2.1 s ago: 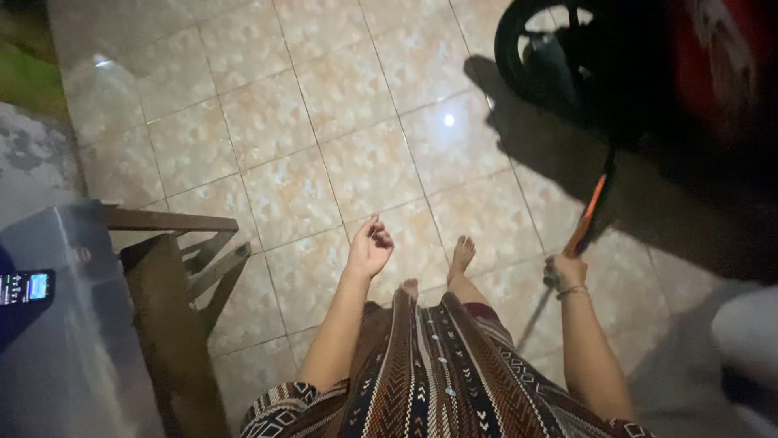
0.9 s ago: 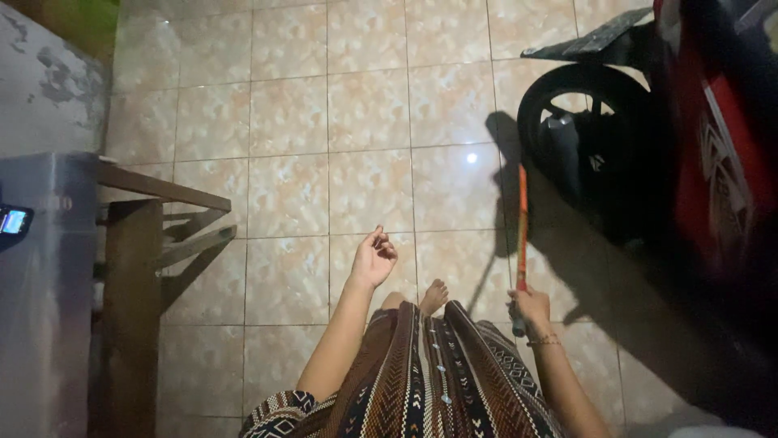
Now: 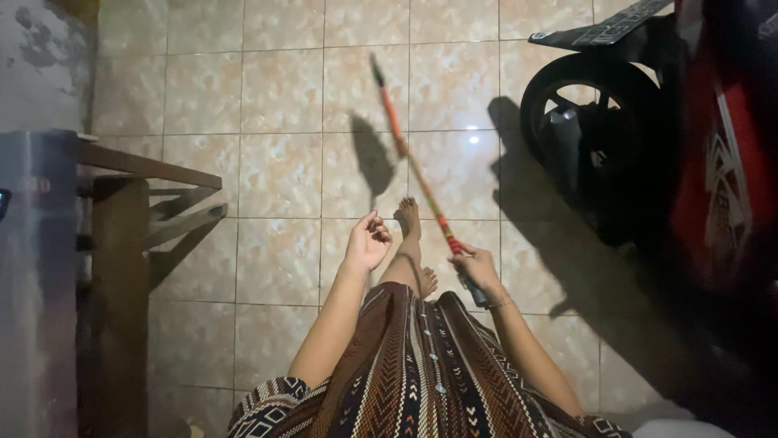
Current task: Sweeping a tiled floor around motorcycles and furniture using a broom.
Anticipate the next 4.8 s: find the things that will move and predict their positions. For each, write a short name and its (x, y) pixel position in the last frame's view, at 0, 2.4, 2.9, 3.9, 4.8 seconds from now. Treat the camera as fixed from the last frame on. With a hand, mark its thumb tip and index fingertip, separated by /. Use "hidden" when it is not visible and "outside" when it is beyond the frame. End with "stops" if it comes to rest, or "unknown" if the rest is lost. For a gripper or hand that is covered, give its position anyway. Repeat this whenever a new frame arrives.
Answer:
broom with orange head and black bristles: (406, 156) (301, 31) (322, 223) (282, 153) (296, 329)
left hand: (373, 211)/(372, 217) (336, 116)/(338, 110) (359, 195)/(364, 184) (339, 294)/(344, 289) (332, 356)/(335, 350)
right hand: (451, 258)/(448, 244) (371, 59)/(361, 62) (396, 166)/(395, 163) (367, 162)/(365, 162) (329, 263)/(335, 266)

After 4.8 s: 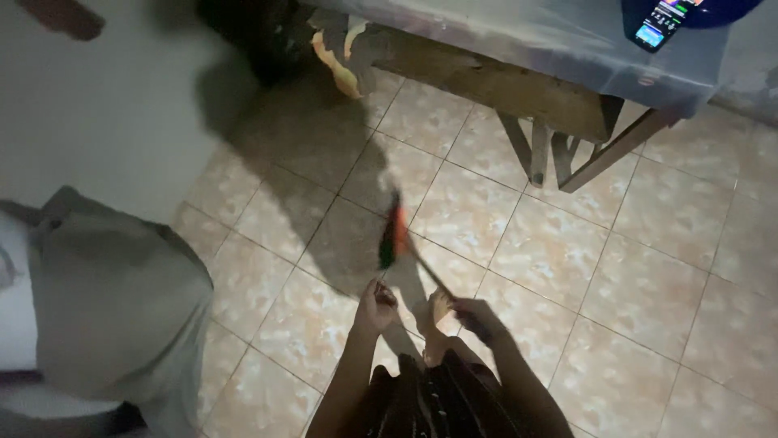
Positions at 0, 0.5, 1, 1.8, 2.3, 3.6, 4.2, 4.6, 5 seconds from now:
broom with orange head and black bristles: (411, 247) (606, 280) (445, 173) (448, 97) (529, 179) (591, 273) outside (565, 365) (707, 296)
left hand: (374, 276)/(380, 284) (419, 215)/(420, 225) (405, 190)/(408, 198) (367, 106)/(370, 109) (433, 99)/(429, 105) (524, 207)/(518, 211) (585, 268)/(576, 268) (643, 262)/(633, 260) (658, 261)/(649, 258)
right hand: (456, 307)/(450, 308) (567, 354)/(564, 344) (492, 267)/(488, 258) (433, 143)/(434, 144) (517, 226)/(511, 228) (533, 309)/(536, 313) (488, 425)/(485, 425) (529, 345)/(518, 344) (623, 311)/(618, 306)

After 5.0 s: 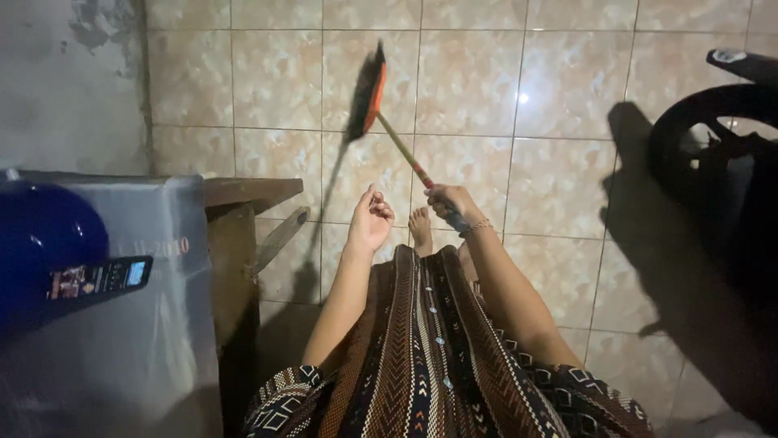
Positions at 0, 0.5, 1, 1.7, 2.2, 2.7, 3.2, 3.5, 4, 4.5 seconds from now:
broom with orange head and black bristles: (384, 123) (600, 102) (524, 67) outside outside outside outside outside outside outside
left hand: (371, 185)/(372, 194) (376, 147)/(377, 155) (383, 61)/(387, 72) (440, 14)/(441, 22) outside outside outside outside outside outside
right hand: (431, 192)/(427, 194) (570, 191)/(569, 190) (512, 132)/(512, 139) (624, 54)/(619, 54) (626, 4)/(625, 14) outside outside outside outside outside

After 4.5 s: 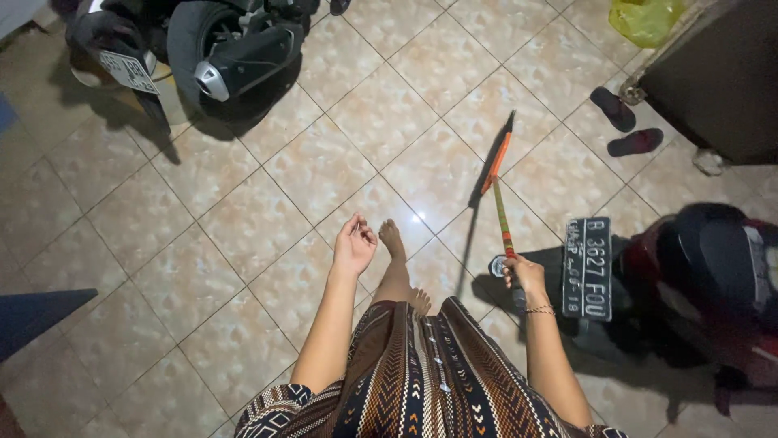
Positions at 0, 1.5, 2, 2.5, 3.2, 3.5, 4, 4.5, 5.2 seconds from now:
broom with orange head and black bristles: (497, 189) (378, 42) (273, 107) (168, 132) (189, 235) (96, 229) (107, 136) (58, 258) outside
left hand: (354, 214)/(357, 214) (239, 142)/(243, 138) (237, 167)/(236, 157) (202, 216)/(209, 217) (166, 299)/(171, 295) (148, 312)/(155, 309) (113, 314)/(111, 308) (30, 277)/(30, 271) outside
right hand: (503, 259)/(502, 257) (383, 73)/(390, 75) (315, 144)/(316, 132) (252, 118)/(251, 119) (227, 219)/(236, 217) (163, 175)/(167, 186) (164, 162)/(164, 160) (105, 202)/(117, 204) (51, 169)/(53, 165)

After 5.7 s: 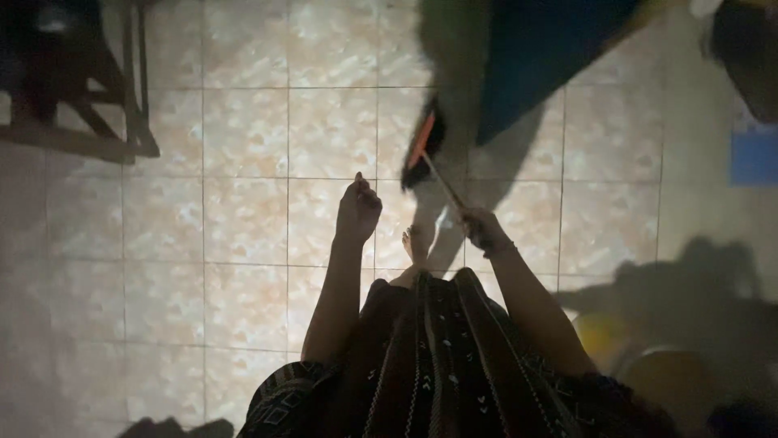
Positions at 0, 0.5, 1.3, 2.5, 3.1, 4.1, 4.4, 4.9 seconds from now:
broom with orange head and black bristles: (428, 161) (350, 101) (393, 282) (480, 431) (462, 223) (532, 368) (483, 246) (453, 328)
left hand: (360, 182)/(359, 180) (313, 203)/(316, 203) (397, 316)/(402, 313) (492, 405)/(495, 400) (511, 403)/(514, 398) (535, 424)/(535, 418) (549, 428)/(547, 426) outside/(560, 436)
right hand: (460, 211)/(458, 218) (424, 166)/(426, 170) (447, 235)/(449, 232) (514, 354)/(519, 355) (510, 211)/(518, 210) (554, 294)/(553, 291) (520, 212)/(519, 212) (519, 289)/(516, 285)

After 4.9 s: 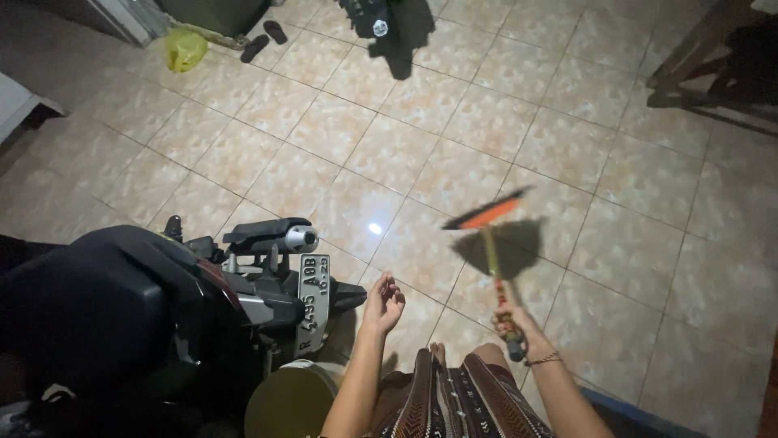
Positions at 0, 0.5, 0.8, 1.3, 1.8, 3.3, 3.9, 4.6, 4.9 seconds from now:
broom with orange head and black bristles: (489, 240) (392, 256) (472, 296) (551, 282) (481, 258) (476, 282) stops
left hand: (385, 273)/(387, 271) (371, 274)/(373, 275) (369, 273)/(371, 274) (374, 273)/(375, 272) (372, 276)/(372, 274) (367, 287)/(368, 285) stops
right hand: (495, 308)/(498, 308) (437, 307)/(441, 312) (516, 335)/(507, 333) (535, 320)/(535, 327) (502, 300)/(500, 299) (481, 327)/(479, 331) stops

